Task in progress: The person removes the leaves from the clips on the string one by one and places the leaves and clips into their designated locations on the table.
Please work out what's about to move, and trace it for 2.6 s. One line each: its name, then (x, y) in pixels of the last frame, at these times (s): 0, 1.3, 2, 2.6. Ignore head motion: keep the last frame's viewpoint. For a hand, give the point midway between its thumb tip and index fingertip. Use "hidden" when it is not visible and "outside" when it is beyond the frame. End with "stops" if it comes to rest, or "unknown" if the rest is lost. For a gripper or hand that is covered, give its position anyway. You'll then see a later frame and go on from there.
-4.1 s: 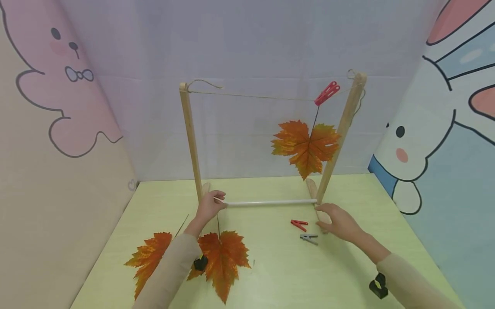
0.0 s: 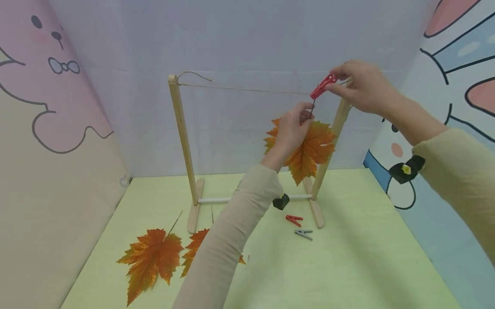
orange maple leaf: (304, 149) (300, 151) (286, 158) (273, 168)
red clothespin: (323, 86) (322, 90) (327, 76) (327, 74)
left hand: (313, 113) (312, 118) (295, 126) (282, 138)
right hand: (327, 82) (326, 83) (330, 68) (330, 68)

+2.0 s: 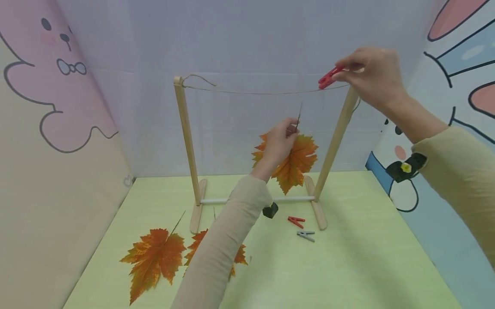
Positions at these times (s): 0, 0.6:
orange maple leaf: (288, 160) (276, 169)
left hand: (298, 128) (285, 139)

